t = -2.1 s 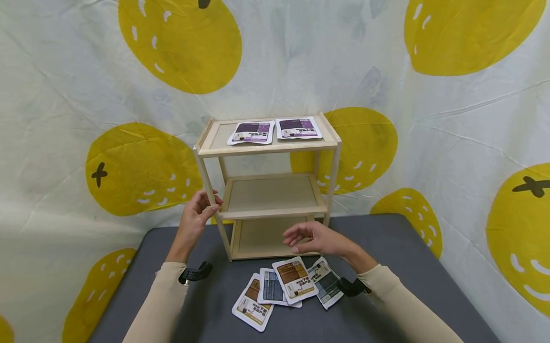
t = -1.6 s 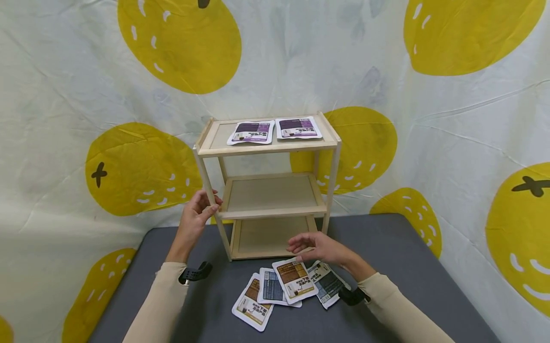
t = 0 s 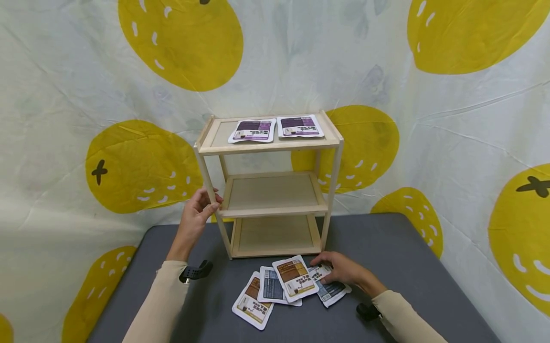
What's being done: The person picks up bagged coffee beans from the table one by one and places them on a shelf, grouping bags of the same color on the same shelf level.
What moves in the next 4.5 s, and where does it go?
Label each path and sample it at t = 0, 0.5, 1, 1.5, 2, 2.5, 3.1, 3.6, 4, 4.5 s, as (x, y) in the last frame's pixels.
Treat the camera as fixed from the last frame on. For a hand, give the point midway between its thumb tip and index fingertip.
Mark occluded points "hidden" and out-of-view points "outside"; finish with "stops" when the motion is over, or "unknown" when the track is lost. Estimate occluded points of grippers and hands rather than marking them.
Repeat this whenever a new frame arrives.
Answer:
blue-gray and white coffee bag: (328, 284) (330, 291) (336, 302) (321, 292) (308, 262) (298, 264) (293, 268) (290, 261) (288, 257) (287, 244)
right hand: (321, 276) (326, 279) (334, 285) (333, 283) (318, 266) (311, 253) (303, 263) (303, 257) (301, 252) (302, 239)

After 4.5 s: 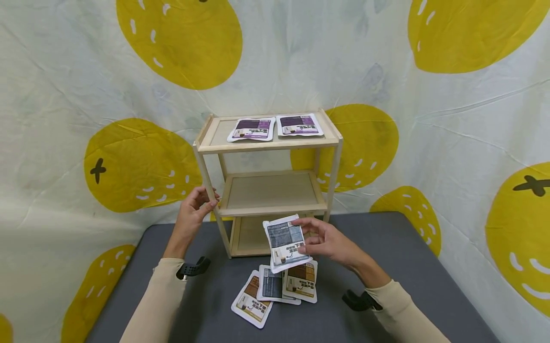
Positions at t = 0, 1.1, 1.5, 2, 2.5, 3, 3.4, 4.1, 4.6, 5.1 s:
blue-gray and white coffee bag: (286, 243) (287, 207) (282, 198) (285, 188) (293, 185) stops
right hand: (301, 238) (302, 206) (297, 196) (299, 184) (307, 182) (305, 185) (304, 188) (288, 226) (278, 255) (277, 264)

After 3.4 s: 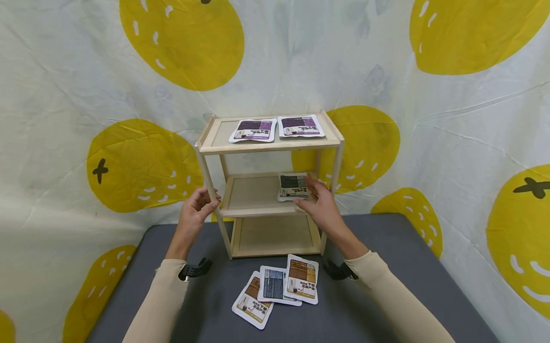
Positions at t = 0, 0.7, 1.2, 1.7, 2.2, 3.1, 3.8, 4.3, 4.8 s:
blue-gray and white coffee bag: (277, 285) (277, 285) (277, 285) (277, 285) (277, 285) (282, 287) (278, 287) (281, 293) (283, 294)
brown and white coffee bag: (302, 278) (302, 278) (302, 278) (302, 278) (302, 278) (315, 284) (318, 287) stops
right hand: (305, 189) (289, 227) (279, 256) (278, 264) (278, 274) (280, 281) (283, 285) (284, 288) (287, 289)

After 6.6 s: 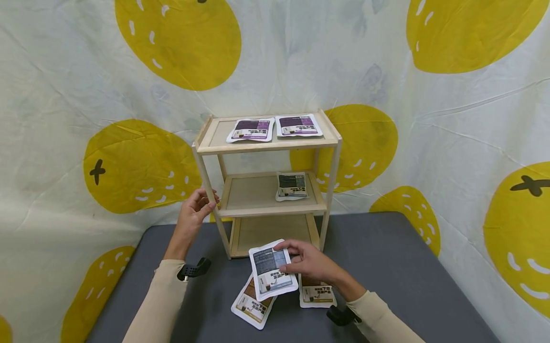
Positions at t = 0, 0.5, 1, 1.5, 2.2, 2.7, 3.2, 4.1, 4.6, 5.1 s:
blue-gray and white coffee bag: (272, 270) (266, 258) (264, 246) (263, 233) (261, 218) (255, 208) (255, 199) (254, 191) stops
right hand: (283, 263) (278, 251) (278, 240) (278, 227) (276, 213) (271, 203) (269, 195) (267, 185) (269, 181) (269, 188)

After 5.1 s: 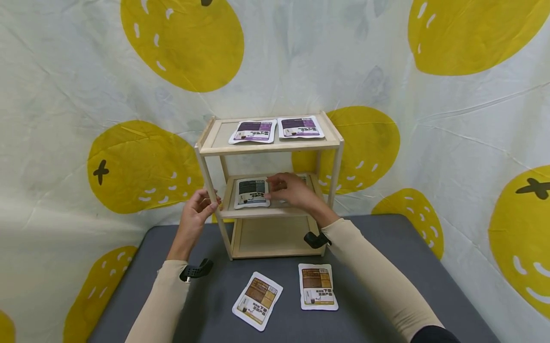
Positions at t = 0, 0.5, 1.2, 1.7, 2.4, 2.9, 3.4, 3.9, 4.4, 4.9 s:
brown and white coffee bag: (318, 287) (318, 287) (318, 287) (318, 287) (318, 287) (318, 285) (316, 288) (313, 291) (311, 290) (307, 287)
right hand: (271, 189) (278, 206) (287, 234) (299, 254) (314, 267) (320, 266) (321, 277) (318, 281) stops

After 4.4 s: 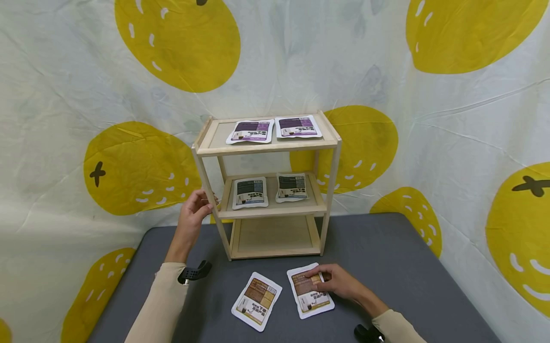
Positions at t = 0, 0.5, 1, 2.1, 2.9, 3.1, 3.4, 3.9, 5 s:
brown and white coffee bag: (310, 290) (306, 287) (303, 278) (292, 251) (286, 243) (286, 239) (286, 236) (287, 234) (288, 232)
right hand: (316, 284) (314, 281) (310, 273) (301, 245) (296, 236) (295, 234) (294, 230) (297, 228) (302, 228)

